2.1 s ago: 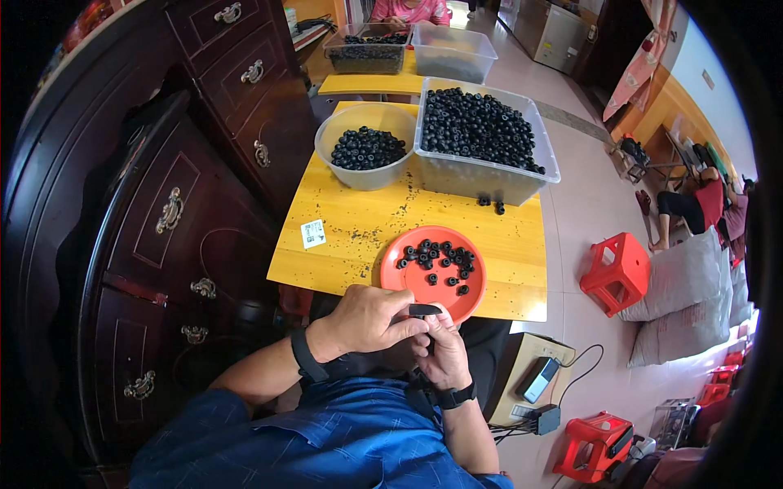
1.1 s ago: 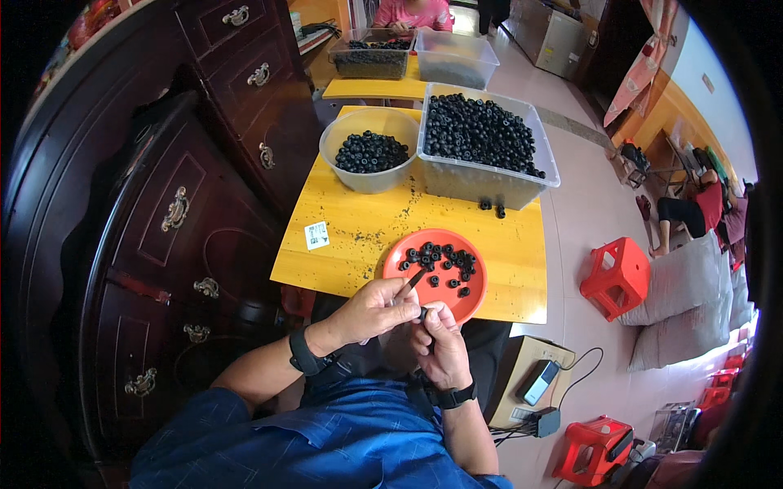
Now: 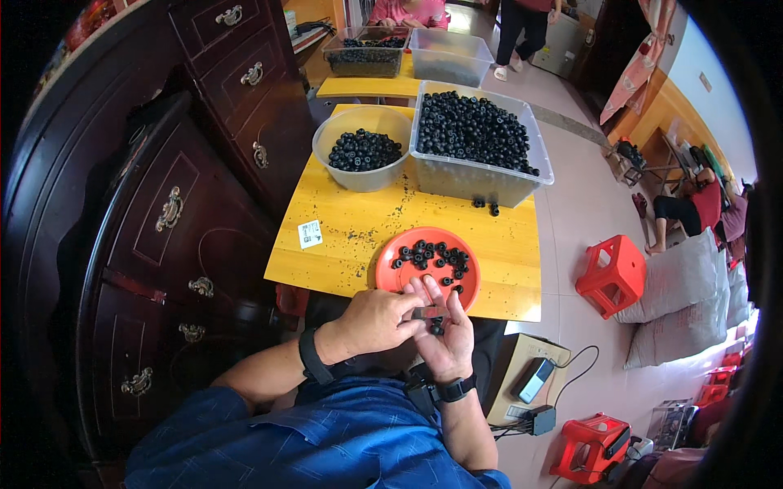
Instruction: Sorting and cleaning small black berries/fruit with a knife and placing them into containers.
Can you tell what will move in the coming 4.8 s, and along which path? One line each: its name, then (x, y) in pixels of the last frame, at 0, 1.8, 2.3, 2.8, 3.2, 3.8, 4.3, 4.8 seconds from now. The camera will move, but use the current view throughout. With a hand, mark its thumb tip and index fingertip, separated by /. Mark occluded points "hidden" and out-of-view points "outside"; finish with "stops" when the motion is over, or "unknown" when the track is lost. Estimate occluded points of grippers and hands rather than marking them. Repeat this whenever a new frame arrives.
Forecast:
small knife: (422, 313) (411, 303) (410, 305) (395, 286) (400, 285) (420, 295) (415, 327) (405, 303)
handful of small black round pieces: (437, 325) (419, 315) (415, 313) (411, 312) (416, 328) (426, 321) (421, 323) (416, 326)
left hand: (421, 326)/(419, 309) (419, 323)/(399, 306) (418, 319)/(404, 307) (414, 306)/(416, 304) (412, 301)/(405, 288) (415, 302)/(416, 286) (408, 328)/(421, 315) (408, 311)/(417, 297)
right hand: (458, 292)/(427, 279) (428, 308)/(422, 307) (428, 307)/(422, 306) (425, 304)/(422, 310) (423, 300)/(415, 304) (442, 294)/(419, 286) (434, 294)/(405, 283) (422, 300)/(409, 293)

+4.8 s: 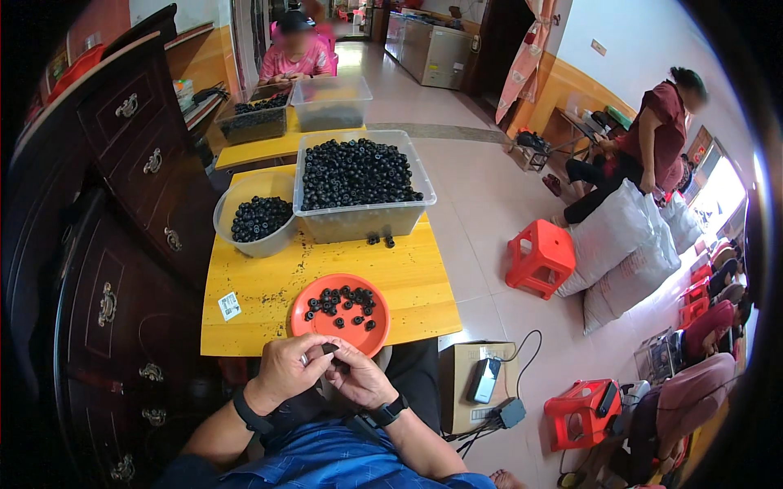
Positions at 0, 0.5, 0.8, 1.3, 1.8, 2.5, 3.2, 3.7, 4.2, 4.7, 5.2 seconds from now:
small knife: (322, 350) (313, 361) (319, 357) (320, 358) (316, 361) (325, 338) (330, 343) (314, 345) (302, 350) (304, 334) (302, 340)
handful of small black round pieces: (341, 367) (342, 366) (343, 365) (339, 362) (342, 355) (347, 344) (340, 350) (334, 350) (328, 351) (325, 357) (333, 357)
left hand: (327, 355)/(330, 341) (331, 354)/(331, 343) (332, 356)/(327, 345) (334, 354)/(331, 343) (330, 352)/(326, 346) (339, 356)/(317, 344) (341, 357)/(319, 349) (333, 352)/(317, 350) (323, 344)/(318, 346) (324, 352)/(321, 350) (320, 350)/(309, 343)
right hand: (340, 342)/(326, 339) (341, 341)/(333, 346) (340, 339)/(333, 345) (338, 340)/(333, 346) (336, 341)/(331, 345) (360, 336)/(350, 338) (348, 343)/(345, 343) (337, 339)/(333, 342) (337, 340)/(336, 347) (336, 343)/(333, 350) (331, 343)/(324, 348)

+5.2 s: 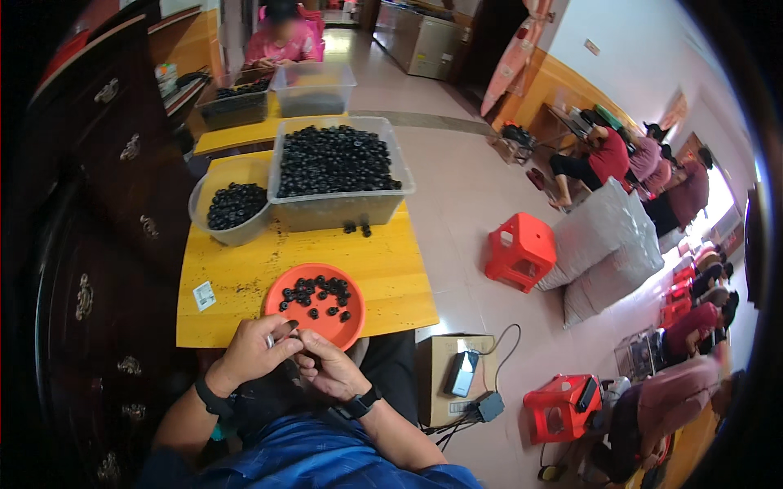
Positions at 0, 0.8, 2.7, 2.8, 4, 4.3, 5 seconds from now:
small knife: (281, 331) (285, 313) (292, 342) (292, 342) (294, 322) (310, 321) (309, 332)
handful of small black round pieces: (312, 349) (323, 348) (321, 356) (321, 356) (315, 330) (327, 331) (322, 337)
left hand: (299, 342)/(289, 334) (289, 324)/(286, 308) (302, 338)/(309, 321) (302, 337)/(309, 322) (297, 334)/(291, 332) (303, 330)/(302, 331) (319, 348)/(309, 336)
right hand: (311, 335)/(304, 340) (328, 327)/(309, 319) (316, 329)/(304, 323) (316, 329)/(304, 324) (327, 330)/(320, 329) (340, 329)/(333, 329) (335, 330)/(320, 328)

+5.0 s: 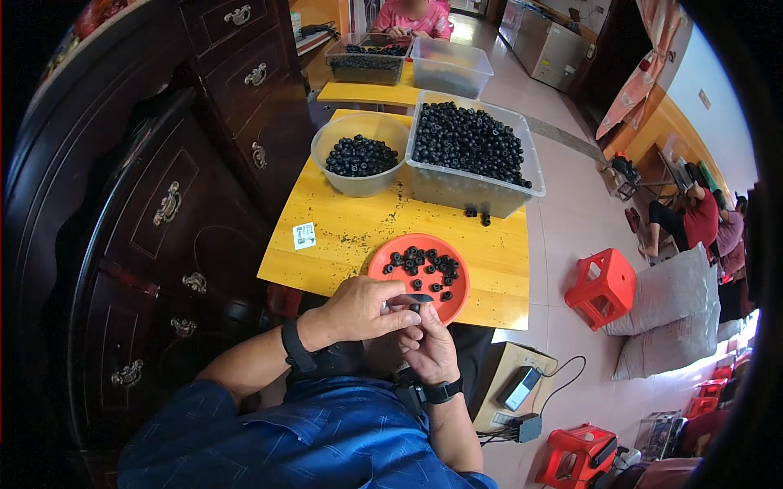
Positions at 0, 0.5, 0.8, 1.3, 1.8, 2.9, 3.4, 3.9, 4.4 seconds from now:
small knife: (406, 300) (405, 301) (407, 310) (404, 293) (383, 295) (369, 259) (361, 212) (404, 306) (413, 318)
handful of small black round pieces: (415, 308) (412, 307) (411, 307) (409, 306) hidden (423, 327) (436, 329) (409, 322) hidden
left hand: (412, 319)/(403, 304) (410, 317)/(394, 306) (411, 322)/(386, 315) (411, 314)/(401, 302) (398, 315)/(397, 307) (373, 277)/(361, 269) (361, 227)/(349, 215) (408, 319)/(412, 301) (413, 325)/(412, 313)
right hand: (430, 305)/(415, 299) (423, 308)/(416, 303) (422, 311)/(418, 308) (422, 306)/(414, 304) (406, 305)/(401, 305) (434, 298)/(428, 294) (445, 301)/(439, 298) (428, 297)/(412, 290) (427, 296)/(407, 286)

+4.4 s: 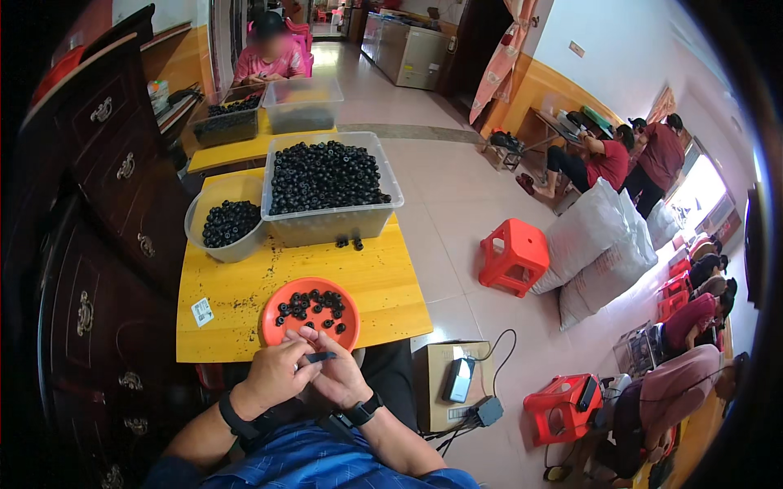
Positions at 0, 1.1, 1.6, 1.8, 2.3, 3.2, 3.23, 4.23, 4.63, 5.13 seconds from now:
small knife: (314, 358) (307, 359) (287, 333) (294, 330) (311, 337) (306, 319) (307, 320) (303, 324) stops
left hand: (318, 365)/(312, 354) (305, 354)/(306, 340) (306, 344)/(308, 343) (311, 345)/(314, 336) (317, 349)/(304, 342) (317, 335)/(313, 335) (317, 335)/(314, 335) (316, 339)/(318, 338) (317, 343)/(316, 341) (315, 346)/(313, 343)
right hand: (323, 334)/(302, 330) (318, 339)/(311, 339) (318, 343)/(318, 348) (326, 339)/(322, 343) (329, 335)/(320, 332) (337, 333)/(325, 331) (337, 333)/(325, 330) (328, 340)/(318, 333) (329, 342)/(315, 331) (324, 343)/(323, 345)

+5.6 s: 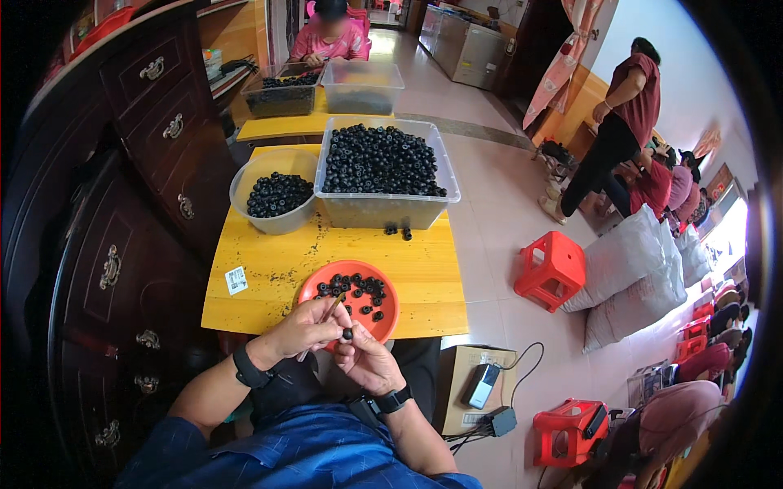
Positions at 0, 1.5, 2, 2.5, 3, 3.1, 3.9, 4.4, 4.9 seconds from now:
small knife: (330, 311) (328, 281) (276, 187) (309, 294) (310, 288) (306, 289) (300, 287) (297, 292) (297, 293)
empty clear plastic bin: hidden (486, 185) (486, 185) (486, 185) (486, 185) (486, 185) (486, 185) (491, 207) (500, 185)
left hand: (343, 330)/(345, 326) (329, 294)/(319, 289) (282, 199)/(268, 201) (313, 304)/(305, 293) (310, 303)/(304, 300) (308, 302)/(303, 301) (305, 302)/(307, 297) (302, 306)/(304, 301) (301, 309)/(300, 305)
right hand: (357, 328)/(355, 332) (358, 328)/(351, 320) (359, 326)/(359, 319) (364, 302)/(376, 278) (350, 307)/(365, 280) (345, 309)/(359, 282) (374, 241)/(388, 214) (421, 232)/(430, 212) (467, 215)/(484, 220)

